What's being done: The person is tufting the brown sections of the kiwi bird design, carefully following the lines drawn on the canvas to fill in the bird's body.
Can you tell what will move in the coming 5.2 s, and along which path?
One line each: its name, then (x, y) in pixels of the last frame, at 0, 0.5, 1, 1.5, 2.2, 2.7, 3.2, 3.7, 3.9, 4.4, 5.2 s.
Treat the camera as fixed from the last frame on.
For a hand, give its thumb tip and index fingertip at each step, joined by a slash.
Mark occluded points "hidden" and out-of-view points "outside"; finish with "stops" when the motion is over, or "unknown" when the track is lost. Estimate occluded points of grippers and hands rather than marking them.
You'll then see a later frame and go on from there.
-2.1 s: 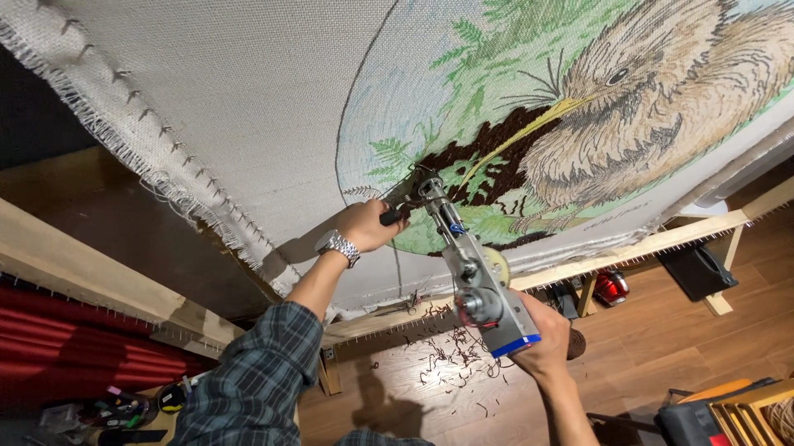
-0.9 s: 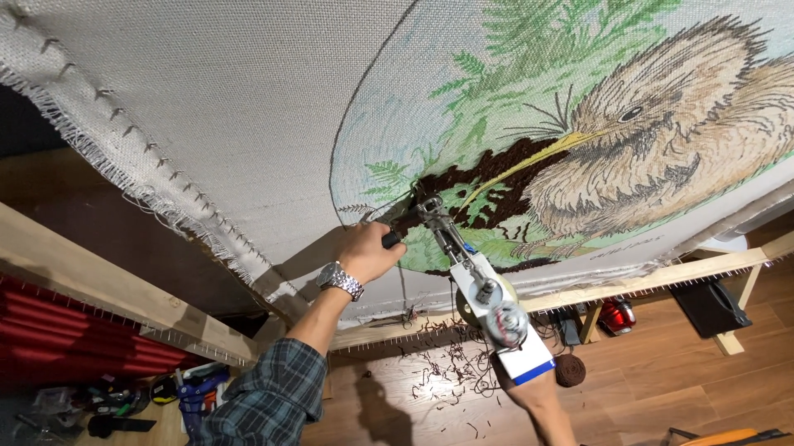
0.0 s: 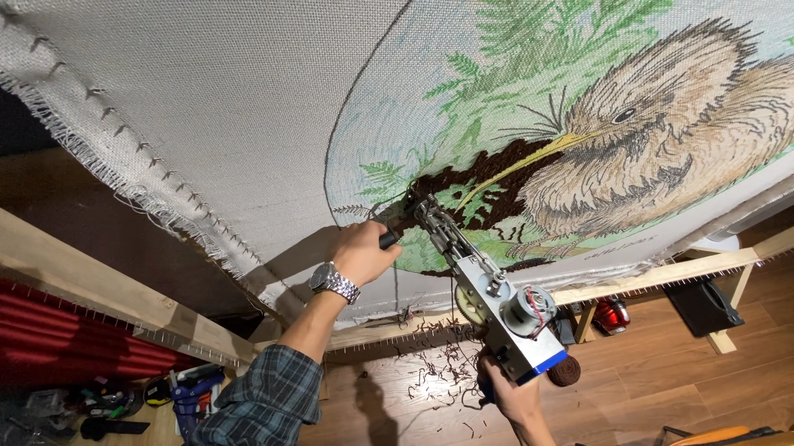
silver and blue tufting gun: (490, 295) (487, 307) (480, 296) (487, 291) (491, 285) (493, 280) (497, 278) (501, 276) (506, 274) (510, 279) (514, 295)
left hand: (395, 248)/(385, 256) (398, 255)/(387, 259) (398, 240)/(379, 226) (397, 236)/(381, 223) (392, 233)/(378, 241) (394, 226)/(375, 235) (398, 227)/(383, 233) (400, 223)/(384, 203) (402, 224)/(387, 204) (404, 232)/(385, 213) (408, 243)/(397, 257)
right hand: (484, 364)/(490, 361) (478, 375)/(493, 357) (473, 376)/(484, 363) (477, 362)/(479, 367) (475, 356)/(473, 364) (478, 351)/(492, 374) (492, 348)/(505, 346) (494, 348)/(505, 341) (494, 346)/(509, 343) (497, 354)/(520, 349) (508, 366)/(520, 354)

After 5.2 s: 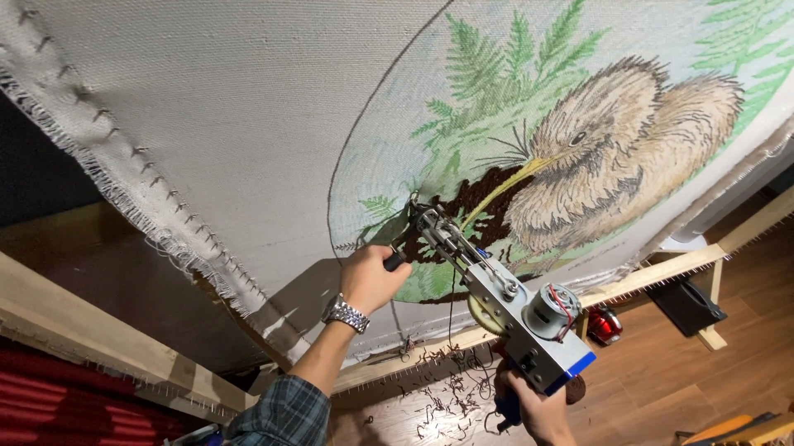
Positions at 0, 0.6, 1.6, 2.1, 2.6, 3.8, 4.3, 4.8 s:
silver and blue tufting gun: (506, 304) (509, 299) (586, 358) (591, 357) (553, 340) (507, 292) (510, 292) (514, 292)
left hand: (405, 266)/(396, 279) (418, 262)/(395, 248) (501, 322)/(508, 325) (493, 334)/(488, 336) (481, 319)/(476, 314) (453, 266)/(448, 256) (448, 262)/(447, 255) (437, 256)/(387, 233)
right hand: (510, 374)/(520, 362) (506, 365)/(513, 366) outside/(597, 427) (597, 437)/(600, 434) (556, 424)/(535, 386) (505, 356)/(505, 351) (500, 357)/(506, 370) (494, 361)/(483, 346)

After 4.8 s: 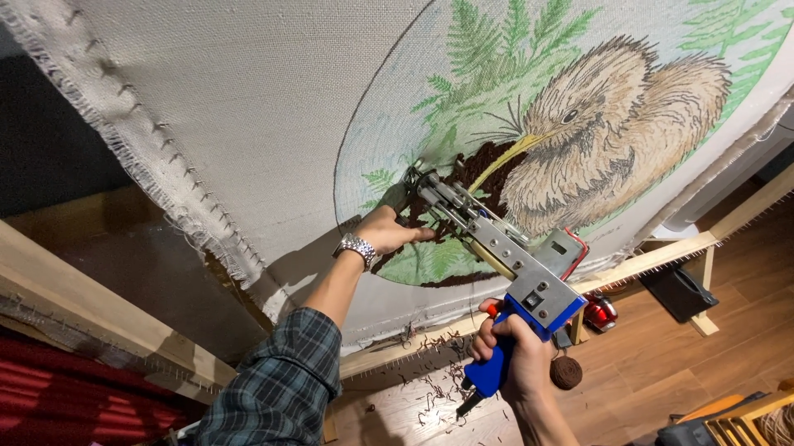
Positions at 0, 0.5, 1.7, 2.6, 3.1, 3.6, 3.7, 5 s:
silver and blue tufting gun: (511, 263) (513, 255) (521, 237) (520, 238) (532, 228) (567, 263) (587, 275) hidden
left hand: (437, 232)/(388, 214) (442, 228)/(404, 236) (445, 213)/(406, 214) (447, 203)/(407, 213) (441, 200)/(421, 217) (476, 240)/(464, 236) (485, 248)/(478, 242) (427, 223)/(424, 223)
right hand: (494, 327)/(483, 314) (512, 321)/(513, 315) (533, 307)/(530, 291) (507, 310)/(504, 300) (523, 307)/(518, 306) (565, 345)/(562, 327) (586, 361)/(581, 338) unknown

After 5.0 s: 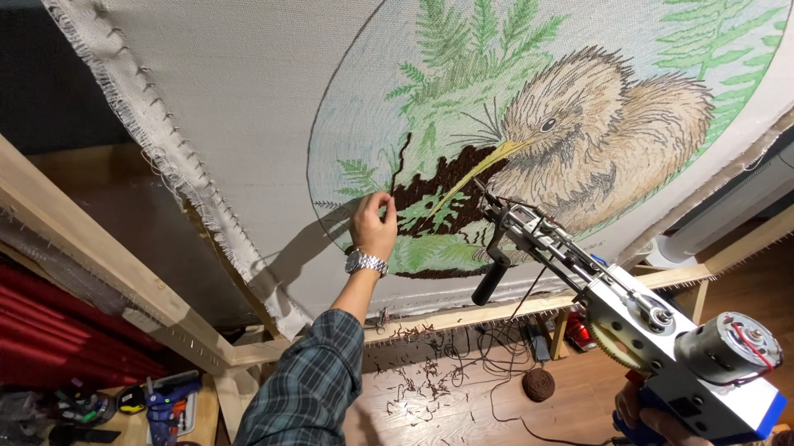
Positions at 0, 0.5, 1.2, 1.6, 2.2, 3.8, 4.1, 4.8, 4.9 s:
silver and blue tufting gun: hidden hidden (558, 345) (560, 373) (598, 367) (457, 393) (467, 395) (482, 396) (493, 389)
left hand: (395, 201)/(392, 201) (398, 217)/(388, 214) (487, 341)/(488, 338) (481, 365)/(480, 356) (517, 352)/(502, 340) (412, 403)/(418, 405) (411, 400)/(416, 398) (438, 369)/(441, 360) (443, 366)/(446, 356)

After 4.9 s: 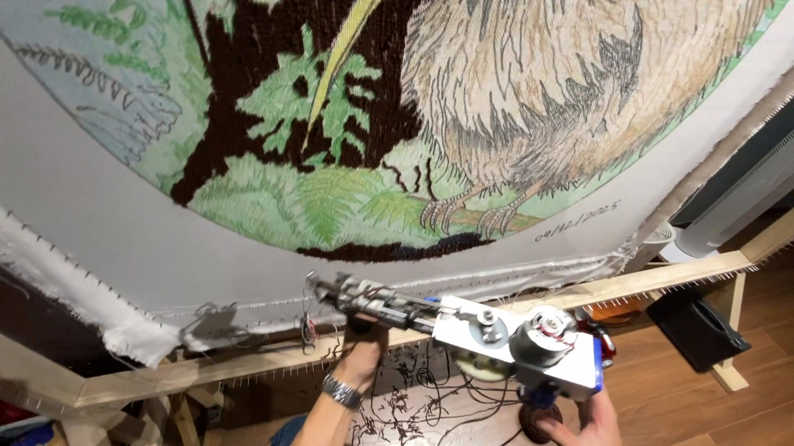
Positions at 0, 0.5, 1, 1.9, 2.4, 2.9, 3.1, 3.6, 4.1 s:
silver and blue tufting gun: (474, 337) (548, 330) (564, 332) (540, 299) (537, 271) (515, 243) (499, 239) (496, 233) (496, 228)
left hand: (389, 314)/(394, 300) (456, 309)/(456, 294) (462, 319)/(473, 318) (451, 296)/(454, 299) (461, 265)/(460, 259) (454, 221)/(429, 236) (443, 219)/(434, 222) (448, 211)/(436, 218) (442, 211)/(443, 213)
right hand: (540, 418)/(572, 356) outside/(565, 376) (568, 381)/(561, 370) (538, 350)/(532, 343) (535, 324)/(528, 318) (533, 296)/(547, 270) (527, 293)/(544, 278) (529, 276)/(540, 275) (529, 271)/(539, 273)

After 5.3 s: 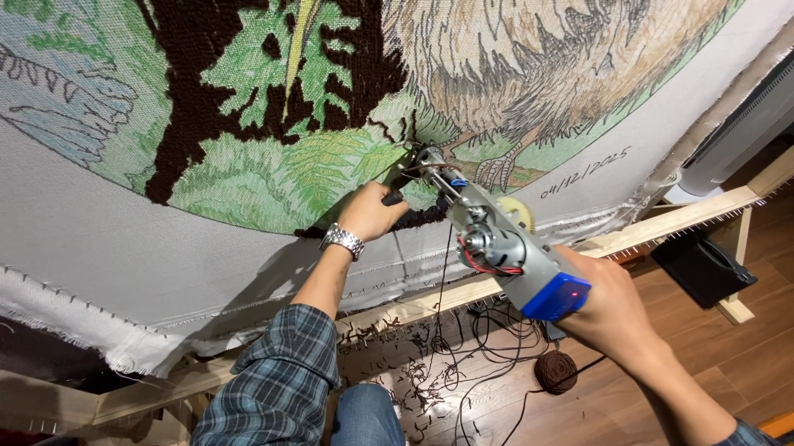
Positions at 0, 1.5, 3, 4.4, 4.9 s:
silver and blue tufting gun: (494, 238) (480, 243) (574, 293) (629, 325) (641, 322)
left hand: (407, 204)/(387, 193) (387, 208)/(373, 221) (500, 269)/(503, 280) (535, 330)/(519, 326) (521, 337)/(520, 337)
right hand: (545, 296)/(544, 276) (527, 309)/(533, 271) (605, 372)/(623, 325) (660, 409)/(657, 399) (670, 408)/(669, 405)

